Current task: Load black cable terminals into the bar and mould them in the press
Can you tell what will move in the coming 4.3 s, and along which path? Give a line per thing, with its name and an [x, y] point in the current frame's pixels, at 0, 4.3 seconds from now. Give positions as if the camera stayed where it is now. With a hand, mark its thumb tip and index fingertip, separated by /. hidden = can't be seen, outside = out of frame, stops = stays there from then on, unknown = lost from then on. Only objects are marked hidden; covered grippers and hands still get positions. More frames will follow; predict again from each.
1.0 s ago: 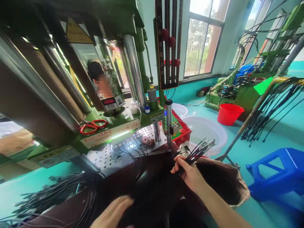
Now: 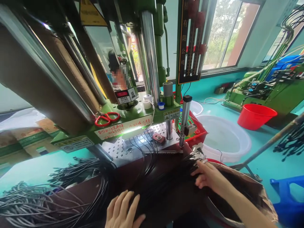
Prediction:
smaller bundle of black cables with metal terminals: [159, 187] outside
long metal terminal bar: [138, 142] [133, 146]
few black cables with moulded ends: [149, 155] [127, 187]
left hand: [139, 210]/[139, 194] [136, 198]/[142, 210]
right hand: [197, 163]/[196, 163] [150, 130]/[149, 136]

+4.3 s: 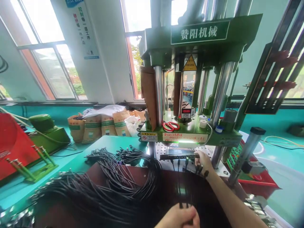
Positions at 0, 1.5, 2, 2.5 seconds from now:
long metal terminal bar: [178, 156] hidden [197, 176] hidden
few black cables with moulded ends: [183, 190] hidden [125, 153] hidden

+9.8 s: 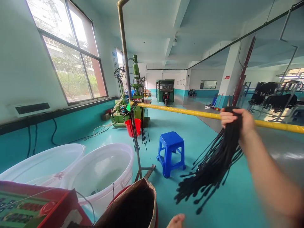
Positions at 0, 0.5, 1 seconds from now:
bunch of short black moulded cords: [221, 155] [253, 162] hidden
right hand: [233, 113]/[222, 116] [257, 122]/[246, 132] [136, 195]/[135, 190]

